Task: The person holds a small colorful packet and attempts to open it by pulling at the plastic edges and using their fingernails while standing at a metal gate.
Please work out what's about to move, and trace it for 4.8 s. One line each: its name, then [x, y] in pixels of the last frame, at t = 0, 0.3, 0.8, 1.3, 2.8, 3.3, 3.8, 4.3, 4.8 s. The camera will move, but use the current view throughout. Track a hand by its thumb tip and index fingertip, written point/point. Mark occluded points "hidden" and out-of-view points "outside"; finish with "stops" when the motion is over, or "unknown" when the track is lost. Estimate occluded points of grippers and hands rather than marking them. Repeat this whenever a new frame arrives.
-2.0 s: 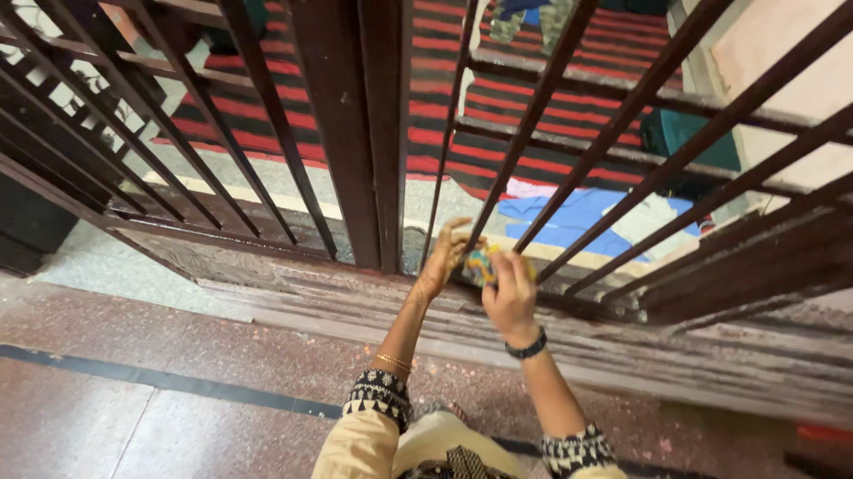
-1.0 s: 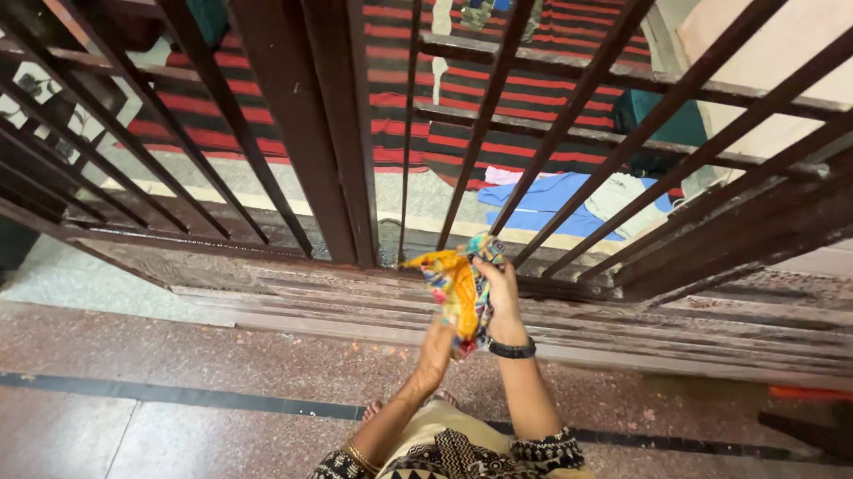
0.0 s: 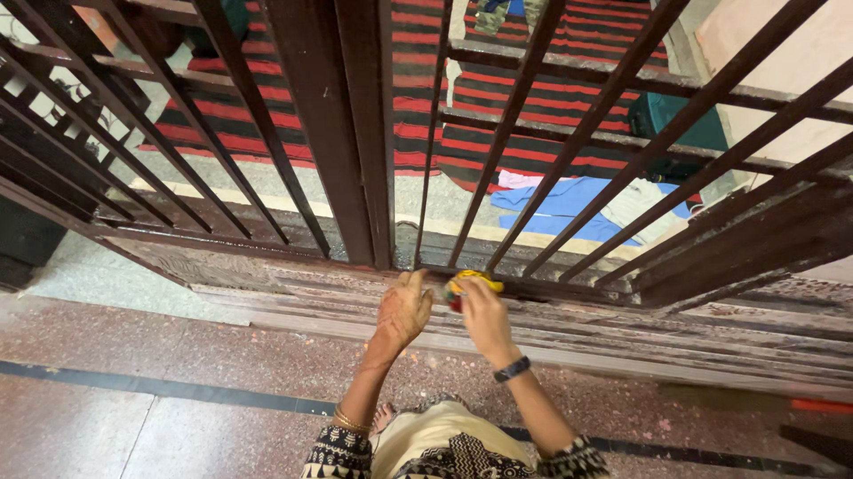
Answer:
yellow multicolored patterned cloth: [471, 286] [452, 261] [448, 262] [454, 307] [440, 277] [442, 275] [471, 276] [494, 282] [512, 290]
left hand: [433, 295]/[428, 273] [439, 333]/[437, 305] [439, 312]/[433, 283] [447, 300]/[450, 296] [407, 318]/[411, 300] [417, 323]/[420, 304] [443, 298]/[447, 271] [468, 297]/[458, 277] [473, 294]/[462, 269]
right hand: [465, 293]/[462, 277] [440, 286]/[439, 268] [443, 281]/[443, 271] [456, 309]/[459, 289] [443, 290]/[441, 268] [447, 283]/[441, 277] [466, 280]/[468, 269] [487, 285]/[485, 279] [508, 284]/[509, 283]

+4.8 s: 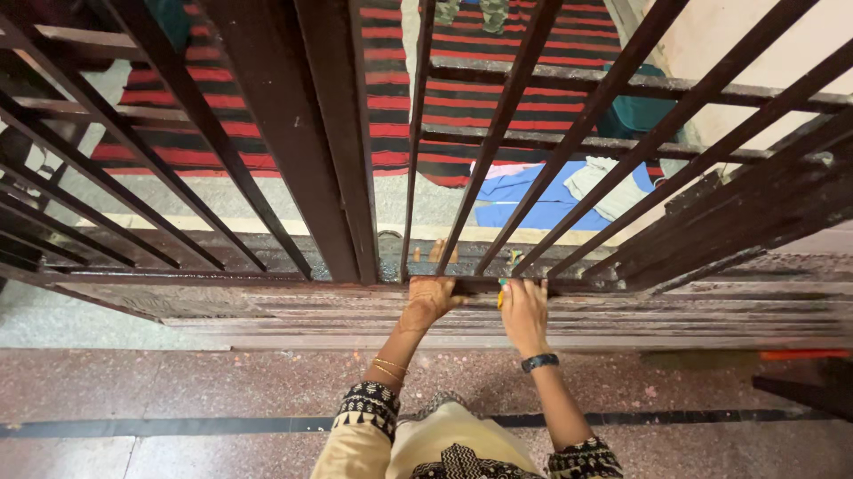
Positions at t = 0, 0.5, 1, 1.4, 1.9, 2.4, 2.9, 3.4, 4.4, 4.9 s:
yellow multicolored patterned cloth: [505, 291] [507, 299] [529, 300] [547, 300] hidden hidden hidden hidden hidden [557, 292]
left hand: [467, 300]/[453, 276] [469, 303]/[455, 282] [452, 299]/[433, 282] [451, 302]/[438, 258] [469, 301]/[450, 255] [474, 299]/[452, 248] [472, 301]/[455, 250] [472, 300]/[455, 250] [472, 300]/[453, 250] [475, 297]/[463, 253]
right hand: [500, 286]/[502, 285] [505, 293]/[504, 288] [468, 291]/[468, 290] [544, 294]/[542, 293] [497, 295]/[491, 283] [560, 285]/[558, 281] [504, 295]/[496, 287] [499, 286]/[498, 284] [478, 294]/[474, 279] [550, 290]/[548, 286]

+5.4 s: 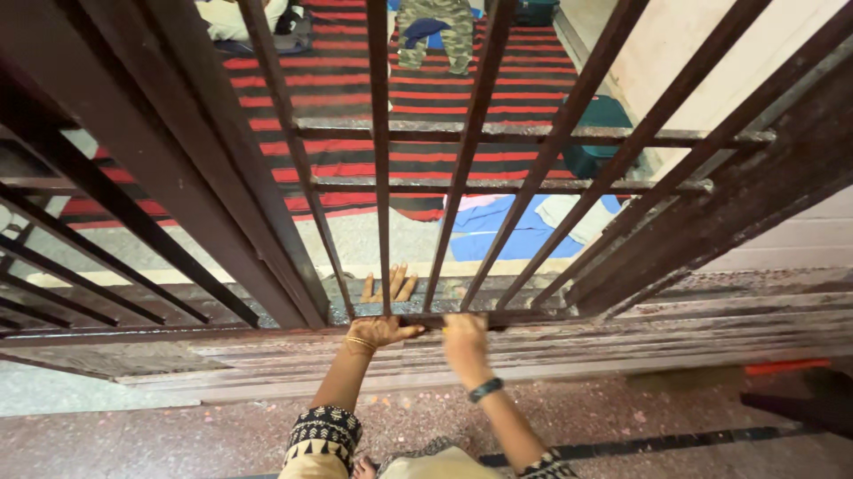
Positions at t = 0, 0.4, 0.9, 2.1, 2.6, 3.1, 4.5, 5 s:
yellow multicolored patterned cloth: [508, 319] [505, 318] [501, 317] [412, 329] [512, 315] hidden [558, 308] [542, 308]
right hand: [448, 324]/[445, 318] [458, 320]/[455, 314] [498, 325]/[493, 314] [431, 339]/[418, 315] [509, 319]/[506, 313] [412, 320]/[411, 319] [557, 325]/[564, 300] [555, 301]/[564, 283]

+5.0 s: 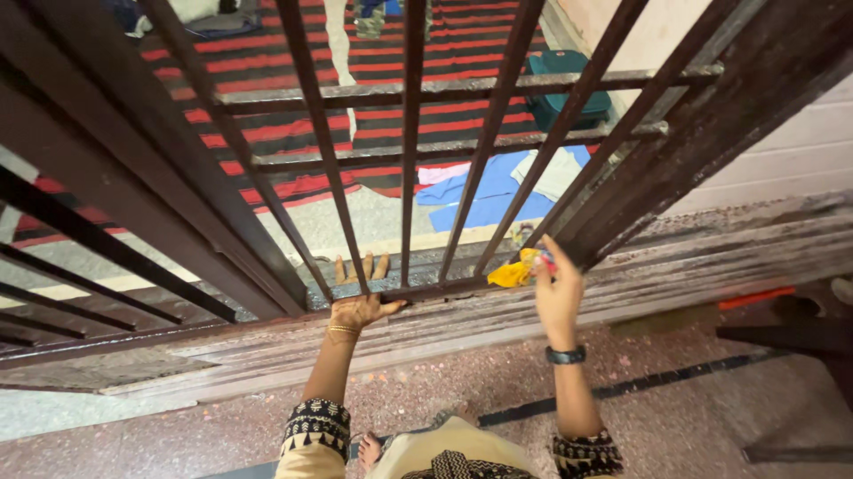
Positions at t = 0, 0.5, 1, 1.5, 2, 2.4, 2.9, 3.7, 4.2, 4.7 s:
yellow multicolored patterned cloth: [522, 267] [514, 261] [522, 254] [536, 241] [534, 241] [531, 245] [576, 181] [523, 256] [588, 163] [518, 254]
left hand: [406, 302]/[384, 255] [409, 303]/[384, 258] [410, 301]/[385, 259] [409, 306]/[383, 282] [420, 320]/[401, 274] [528, 331]/[496, 316] [659, 29]/outside [596, 53]/[566, 39] [587, 54]/[557, 42] [569, 56]/[543, 42]
right hand: [534, 259]/[542, 240] [520, 264]/[533, 241] [522, 254]/[528, 240] [536, 244]/[541, 218] [536, 240]/[536, 220] [537, 239]/[537, 224] [584, 174]/[586, 165] [526, 248]/[534, 240] [593, 153]/[598, 154] [521, 241]/[526, 238]

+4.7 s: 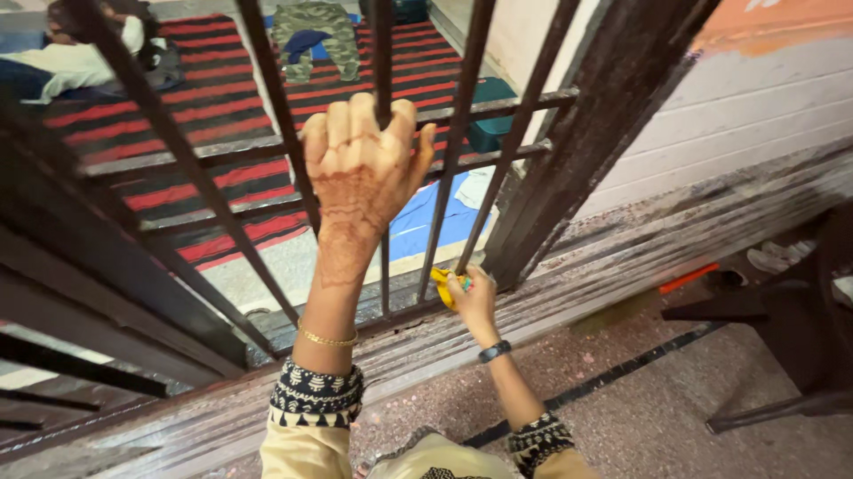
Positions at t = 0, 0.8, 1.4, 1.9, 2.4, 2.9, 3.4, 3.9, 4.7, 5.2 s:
yellow multicolored patterned cloth: [449, 286] [455, 268] [547, 233] [516, 205] [519, 203] [507, 218] [487, 262] [506, 271] [511, 184] [665, 23]
right hand: [450, 274]/[455, 269] [453, 251]/[461, 250] [551, 235]/[566, 222] [511, 190]/[521, 183] [515, 188]/[539, 178] [503, 202]/[519, 208] [486, 252]/[500, 251] [502, 261]/[516, 254] [518, 184]/[532, 145] [708, 38]/[714, 18]

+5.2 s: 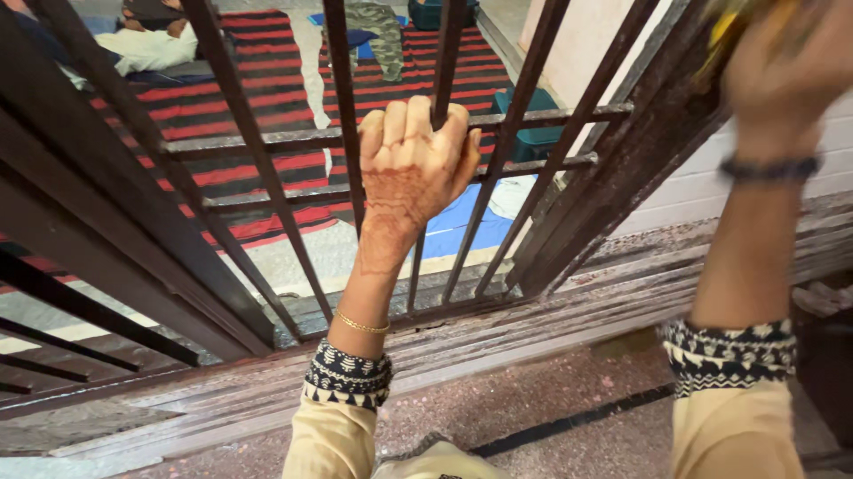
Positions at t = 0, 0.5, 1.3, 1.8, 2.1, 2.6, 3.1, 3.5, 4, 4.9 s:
yellow multicolored patterned cloth: [733, 29] [588, 118] [604, 102] [570, 140] [543, 190] [548, 179] [548, 196] [534, 193] [527, 194] [492, 270]
right hand: [780, 47]/[790, 26] [613, 130]/[614, 96] [597, 126]/[612, 106] [556, 146]/[569, 141] [532, 186]/[548, 184] [539, 174]/[557, 175] [558, 200]/[579, 190] [527, 199]/[554, 190] [515, 185]/[535, 179] [480, 263]/[486, 260]

